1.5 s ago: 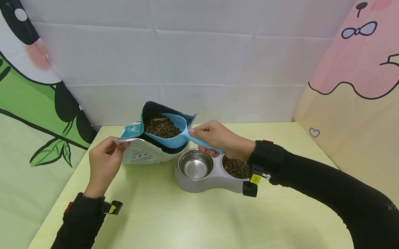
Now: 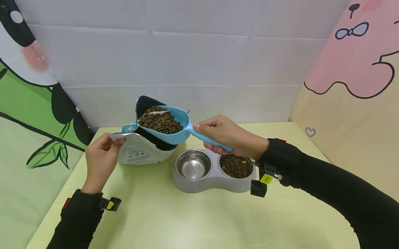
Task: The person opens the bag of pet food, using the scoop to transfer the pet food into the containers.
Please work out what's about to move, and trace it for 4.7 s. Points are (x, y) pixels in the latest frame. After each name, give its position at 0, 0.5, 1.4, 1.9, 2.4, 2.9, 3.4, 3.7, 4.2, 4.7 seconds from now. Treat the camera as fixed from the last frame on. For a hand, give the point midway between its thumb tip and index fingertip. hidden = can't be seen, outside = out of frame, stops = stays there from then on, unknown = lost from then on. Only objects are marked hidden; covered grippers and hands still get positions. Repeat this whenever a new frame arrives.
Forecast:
light blue plastic scoop: (174, 127) (174, 127) (197, 116) (217, 113) (223, 115) (231, 127) (228, 140) (224, 147) (220, 153) (218, 153)
right hand: (187, 129) (189, 132) (212, 123) (229, 120) (235, 122) (241, 133) (238, 144) (234, 149) (230, 153) (227, 152)

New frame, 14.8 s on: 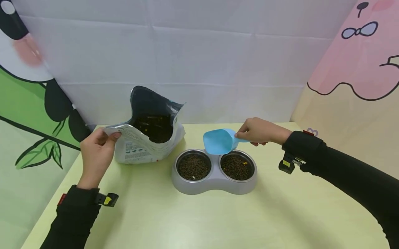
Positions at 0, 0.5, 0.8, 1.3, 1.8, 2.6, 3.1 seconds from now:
light blue plastic scoop: (223, 140) (237, 136) (243, 137) (252, 139) (264, 142) (269, 154) (269, 156)
white and teal pet food bag: (147, 131) (146, 128) (145, 125) stops
left hand: (114, 131) (112, 126) (111, 122) (111, 118) (110, 118) stops
right hand: (232, 140) (244, 138) (252, 140) (259, 144) (269, 150) (275, 163) (276, 166)

